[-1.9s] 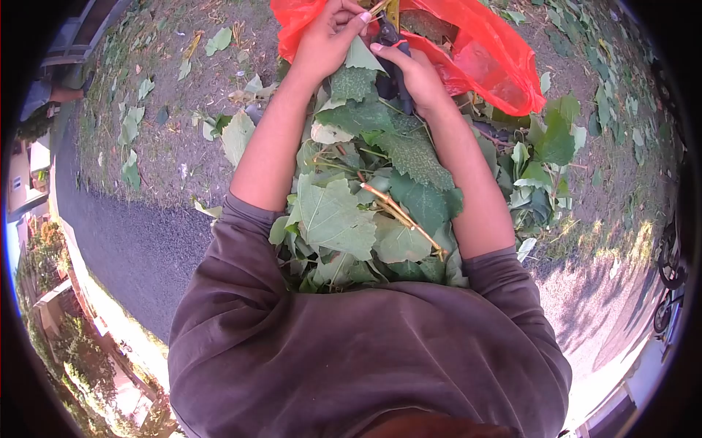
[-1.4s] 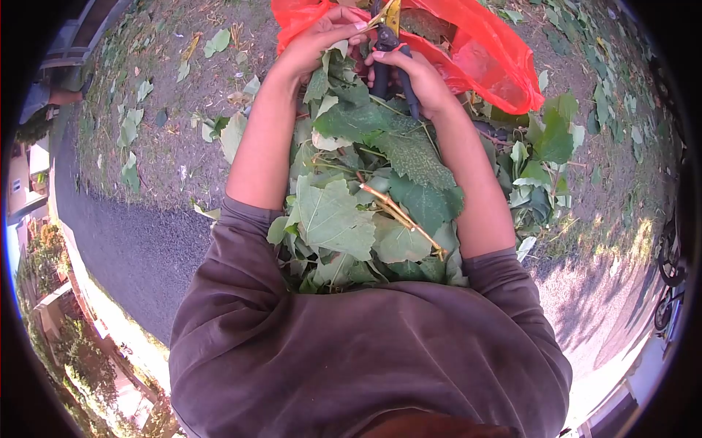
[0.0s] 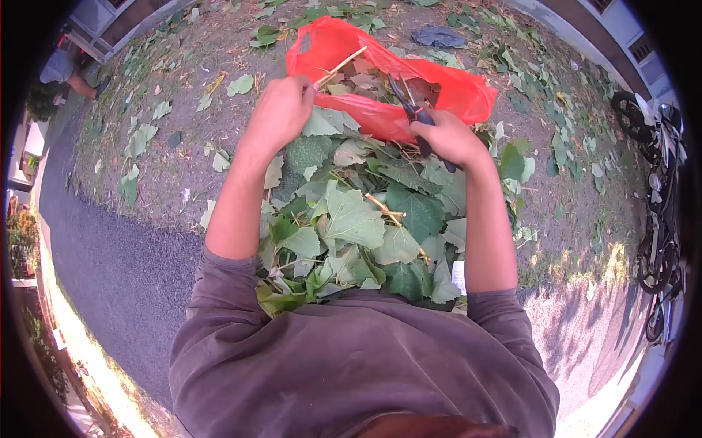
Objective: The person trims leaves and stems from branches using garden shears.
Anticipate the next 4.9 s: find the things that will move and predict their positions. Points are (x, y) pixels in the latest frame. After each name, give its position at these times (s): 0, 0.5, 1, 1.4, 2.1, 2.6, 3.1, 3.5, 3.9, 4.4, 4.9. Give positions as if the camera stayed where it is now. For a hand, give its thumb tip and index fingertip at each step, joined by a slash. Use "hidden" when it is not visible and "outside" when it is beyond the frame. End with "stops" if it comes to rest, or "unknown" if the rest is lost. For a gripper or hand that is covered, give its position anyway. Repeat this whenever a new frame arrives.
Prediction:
black garden shears with yellow blade: (418, 117) (413, 163) (460, 125) (389, 147) (377, 139) (386, 120) (365, 134) (366, 141) (374, 112) (383, 106) (368, 136)
leafy vine branch: (310, 90) (286, 118) outside (340, 40) (321, 55) (342, 69) (310, 67) (304, 62) (325, 56) (323, 65) (335, 52)
left hand: (313, 83)/(306, 88) (288, 115)/(290, 120) outside (319, 21)/(334, 36) (315, 40)/(321, 53) (327, 56)/(341, 62) (270, 59)/(300, 57) (274, 56)/(297, 54) (300, 48)/(320, 51) (309, 55)/(315, 55) (334, 49)/(333, 50)
right hand: (415, 124)/(423, 127) (414, 185)/(417, 174) (457, 147)/(438, 134) (388, 163)/(379, 165) (377, 154)/(373, 152) (375, 124)/(374, 134) (369, 143)/(357, 154) (371, 147)/(366, 162) (367, 113)/(364, 126) (380, 109)/(372, 122) (371, 144)/(362, 155)

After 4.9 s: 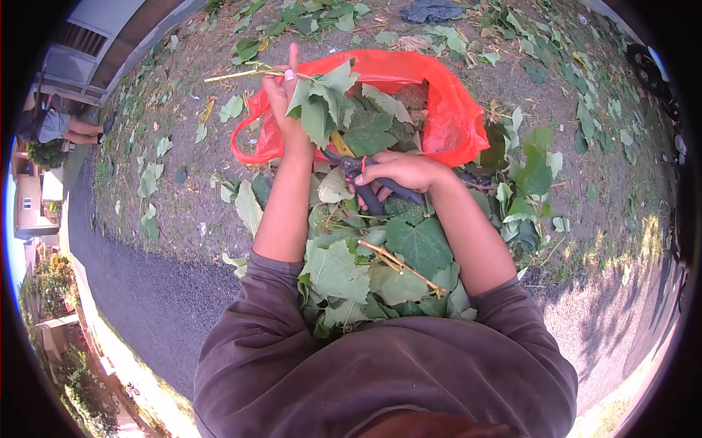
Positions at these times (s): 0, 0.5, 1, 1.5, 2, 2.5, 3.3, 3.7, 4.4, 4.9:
black garden shears with yellow blade: (354, 168) (375, 120) (356, 141) (369, 122) (365, 130) (360, 138) (366, 127) (366, 129) (367, 126) (375, 118)
leafy vine branch: (292, 76) (305, 76) (291, 75) (319, 75) (301, 82) (308, 84) (316, 88) (319, 92) (312, 81) (320, 88)
left hand: (289, 73)/(290, 74) (323, 76)/(323, 76) (298, 70)/(298, 68) (338, 79)/(338, 77) (306, 71)/(317, 72) (298, 73)/(308, 71) (309, 77)/(318, 78) (318, 80)/(324, 82) (313, 75)/(320, 69) (334, 86)/(340, 80)
right hand: (358, 179)/(352, 190) (378, 141)/(351, 148) (361, 149)/(346, 159) (363, 131)/(359, 147) (362, 136)/(358, 157) (359, 147)/(352, 162) (361, 140)/(353, 152) (355, 143)/(359, 156) (361, 135)/(355, 151) (372, 121)/(360, 140)

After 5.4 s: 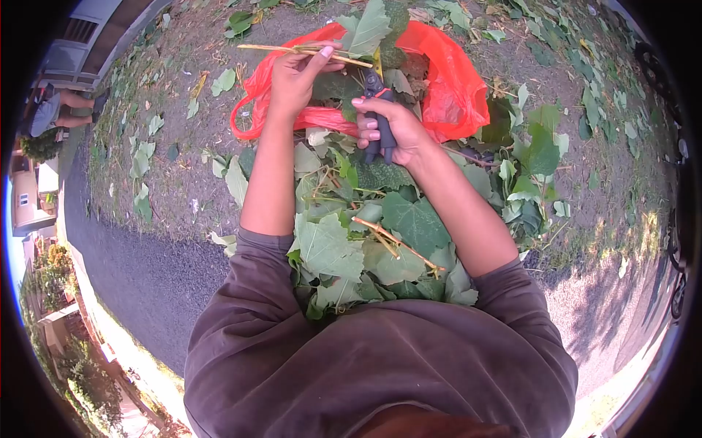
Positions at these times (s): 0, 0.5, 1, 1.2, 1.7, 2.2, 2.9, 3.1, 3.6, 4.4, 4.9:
black garden shears with yellow blade: (375, 88) (349, 108) (356, 102) (355, 101) (358, 99) stops
leafy vine branch: (310, 51) (299, 47) (302, 49) (305, 50) (308, 51) (314, 56) (320, 55) (319, 60) (320, 61) (294, 50) (315, 58)
left hand: (325, 49)/(334, 45) (285, 40)/(299, 33) (298, 43)/(313, 40) (299, 44)/(313, 40) (308, 46)/(316, 44) (322, 52)/(330, 52) (324, 52)/(333, 48) (327, 58)/(336, 54) (331, 60)/(338, 62) (306, 43)/(309, 46) (335, 57)/(334, 64)
right hand: (363, 103)/(363, 112) (351, 131)/(339, 132) (355, 119)/(342, 123) (351, 119)/(340, 125) (353, 118)/(341, 121) (358, 113)/(344, 116) (354, 117)/(341, 123) (356, 115)/(341, 120) (345, 113)/(352, 125) (352, 109)/(343, 123) (349, 109)/(345, 125)

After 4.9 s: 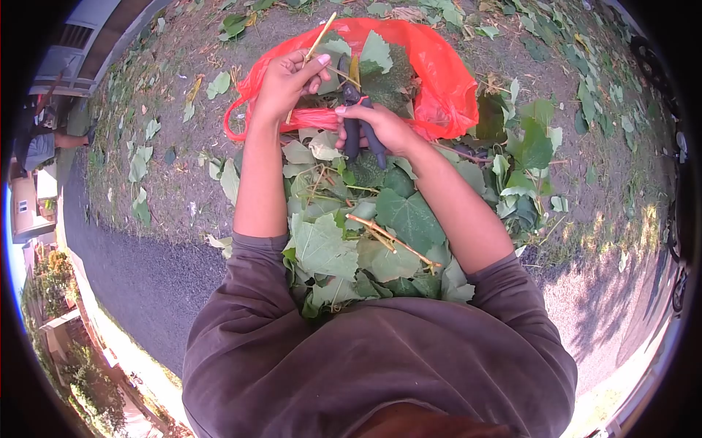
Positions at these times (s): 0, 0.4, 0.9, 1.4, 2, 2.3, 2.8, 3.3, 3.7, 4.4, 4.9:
leafy vine branch: (306, 59) (288, 51) (288, 45) (301, 49) (314, 55) (308, 53) (312, 53) (321, 57) (307, 53) (323, 54) (328, 53)
left hand: (325, 57)/(325, 64) (302, 45)/(307, 50) (306, 44)/(309, 46) (319, 54)/(319, 54) (330, 59)/(331, 62) (326, 56)/(327, 59) (328, 56)/(329, 59) (338, 65)/(339, 65) (326, 53)/(325, 49) (327, 59)/(335, 58) (334, 62)/(332, 56)

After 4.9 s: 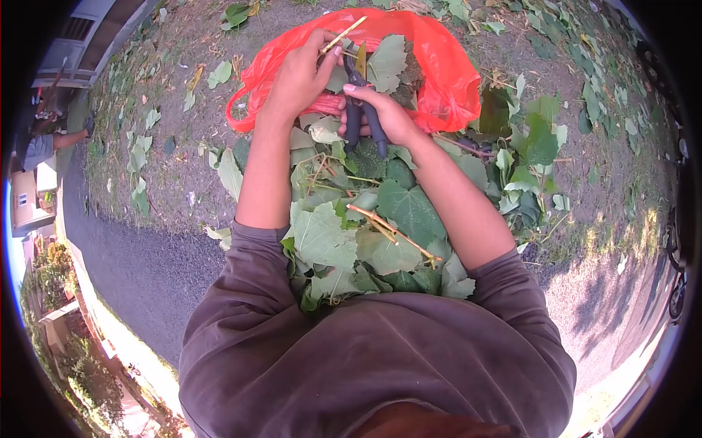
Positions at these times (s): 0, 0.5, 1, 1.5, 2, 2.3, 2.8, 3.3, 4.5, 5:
leafy vine branch: (332, 42) (338, 47) (338, 49) (342, 47) (341, 50) (341, 52) (337, 46) (340, 46) (332, 38) (356, 37)
left hand: (337, 50)/(336, 44) (338, 56)/(333, 51) (341, 58)/(340, 55) (353, 57)/(342, 53) (341, 62)/(337, 55) (344, 64)/(342, 59) (341, 55)/(340, 51) (340, 61)/(336, 54) (329, 55)/(332, 48) (331, 54)/(337, 43)
right hand: (350, 86)/(341, 107) (353, 86)/(339, 105) (345, 91)/(348, 107) (338, 103)/(349, 114) (346, 92)/(341, 107) (342, 97)/(345, 110) (347, 89)/(344, 108) stops

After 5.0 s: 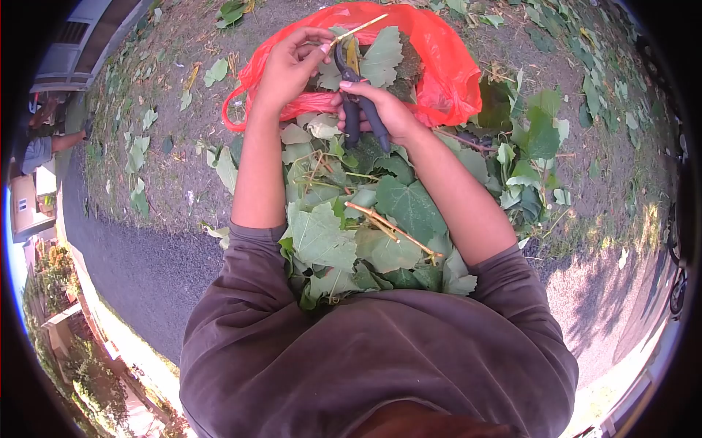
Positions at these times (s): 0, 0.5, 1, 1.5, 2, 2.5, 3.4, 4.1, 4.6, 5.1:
black garden shears with yellow blade: (350, 77) (368, 65) (363, 69) (353, 75) (344, 82) (353, 75) (352, 79) (352, 76) (358, 71) (357, 72)
leafy vine branch: (352, 31) (361, 36) (363, 36) (349, 36) (319, 23) (367, 35) (362, 36) (316, 24) (334, 44) (337, 43)
left hand: (327, 49)/(332, 37) (334, 53)/(339, 42) (336, 51)/(340, 41) (318, 50)/(323, 41) (303, 44)/(302, 33) (332, 56)/(332, 48) (329, 53)/(326, 44) (304, 40)/(307, 29) (314, 57)/(314, 45) (310, 55)/(312, 47)
right hand: (346, 83)/(334, 104) (368, 65)/(344, 80) (353, 74)/(345, 95) (351, 80)/(334, 99) (343, 89)/(324, 110) (349, 83)/(330, 100) (339, 87)/(342, 108) (344, 84)/(331, 104) (357, 75)/(334, 93) (359, 79)/(337, 91)

